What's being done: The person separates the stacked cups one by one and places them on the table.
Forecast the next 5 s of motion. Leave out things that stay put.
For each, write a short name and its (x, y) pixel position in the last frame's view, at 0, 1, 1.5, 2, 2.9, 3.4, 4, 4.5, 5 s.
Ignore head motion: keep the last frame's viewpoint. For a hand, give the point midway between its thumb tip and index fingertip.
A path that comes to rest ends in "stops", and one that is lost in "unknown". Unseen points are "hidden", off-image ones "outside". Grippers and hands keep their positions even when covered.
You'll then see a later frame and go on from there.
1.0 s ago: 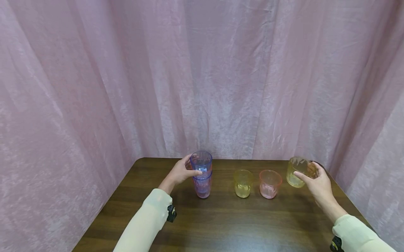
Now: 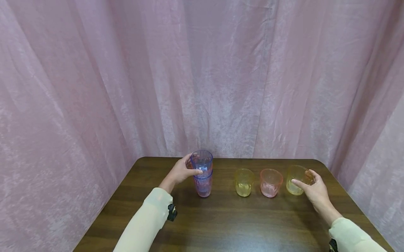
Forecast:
right hand: (299, 174) (297, 179) (298, 180) (300, 180) (303, 173) (301, 165) (286, 155) (269, 151) (249, 151)

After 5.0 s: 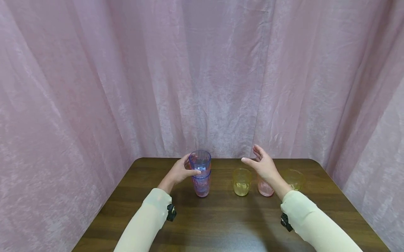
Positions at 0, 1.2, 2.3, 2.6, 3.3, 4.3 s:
right hand: (247, 151) (211, 155) (202, 158) (201, 158) (201, 158) (202, 152)

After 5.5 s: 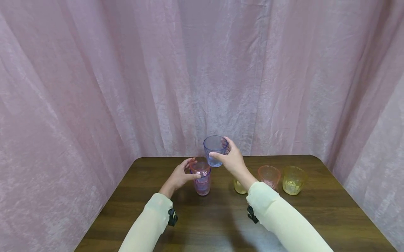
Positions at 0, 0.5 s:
blue translucent cup: (215, 151) (225, 155)
right hand: (215, 144) (225, 149)

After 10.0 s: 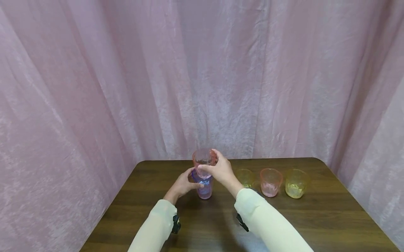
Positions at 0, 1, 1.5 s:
pink translucent cup: (205, 163) (233, 153) (249, 157)
right hand: (204, 156) (234, 146) (252, 150)

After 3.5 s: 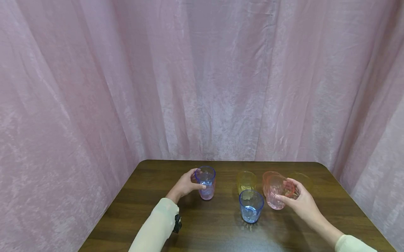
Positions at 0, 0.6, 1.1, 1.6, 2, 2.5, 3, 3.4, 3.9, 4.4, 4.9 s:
pink translucent cup: (278, 193) (280, 203) (280, 208) stops
right hand: (279, 185) (280, 197) (279, 201) (280, 201) (283, 197) (282, 181) (260, 170) (237, 167) (213, 169) (210, 172) (207, 174)

